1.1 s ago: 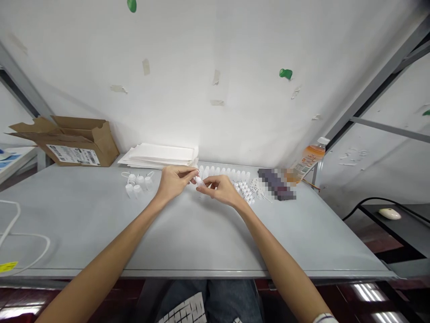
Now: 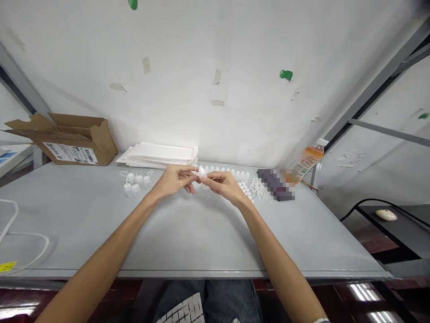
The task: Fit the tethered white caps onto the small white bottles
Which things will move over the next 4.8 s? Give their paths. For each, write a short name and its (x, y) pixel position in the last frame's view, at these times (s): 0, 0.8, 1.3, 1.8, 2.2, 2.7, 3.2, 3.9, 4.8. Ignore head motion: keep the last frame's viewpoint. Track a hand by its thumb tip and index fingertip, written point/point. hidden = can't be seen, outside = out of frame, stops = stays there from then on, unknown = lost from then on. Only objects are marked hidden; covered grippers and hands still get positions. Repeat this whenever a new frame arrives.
thin white plastic tether: (198, 171) (207, 166) hidden hidden hidden hidden (210, 180) (210, 165) (207, 186)
left hand: (201, 176)/(202, 171) (204, 174)/(205, 174) (206, 181)/(209, 177) (207, 178)/(209, 179) (206, 177)/(205, 184) (206, 174)/(202, 187) (208, 178)/(206, 173) (204, 175)/(205, 172) (205, 175)/(203, 184)
right hand: (203, 178)/(199, 185) (207, 170)/(207, 172) (206, 177)/(207, 183) (205, 173)/(212, 187) (205, 173)/(212, 186) (205, 174)/(214, 187) (211, 167)/(216, 182) (208, 170)/(209, 178) (208, 174)/(206, 175)

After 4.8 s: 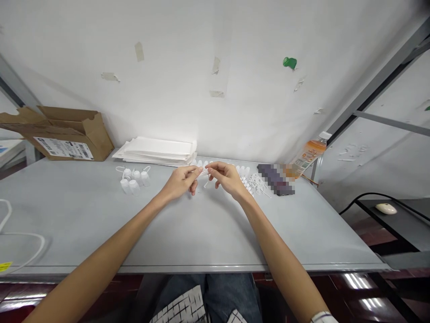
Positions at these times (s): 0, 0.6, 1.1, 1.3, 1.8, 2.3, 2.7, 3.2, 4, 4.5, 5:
small white plastic bottle: (202, 171) (200, 171) (201, 171) (202, 170) (194, 169) (196, 170) (196, 170) (196, 170) (201, 173) (205, 179) (211, 182)
thin white plastic tether: (206, 181) (205, 172) (205, 172) (205, 174) hidden hidden hidden hidden hidden (212, 185) (215, 187)
small white cap: hidden hidden hidden hidden (235, 181) (235, 181) (235, 181) (236, 181) (236, 175) (213, 178) (219, 181)
left hand: (204, 170)/(202, 179) (205, 173)/(204, 173) (201, 166)/(198, 182) (201, 165)/(198, 179) (202, 168)/(199, 170) (203, 169)/(201, 171) (203, 170)/(201, 172) (204, 170)/(202, 171) (208, 174)/(205, 173) (209, 180)/(210, 177) (212, 185)/(212, 181)
right hand: (208, 169)/(205, 170) (208, 168)/(206, 172) (208, 170)/(205, 168) (212, 166)/(211, 163) (247, 171)/(248, 172) (241, 188)/(238, 188) (241, 188)/(237, 188) (242, 185)/(239, 187) (237, 174)/(236, 179) (214, 174)/(213, 181) (216, 185)/(215, 180)

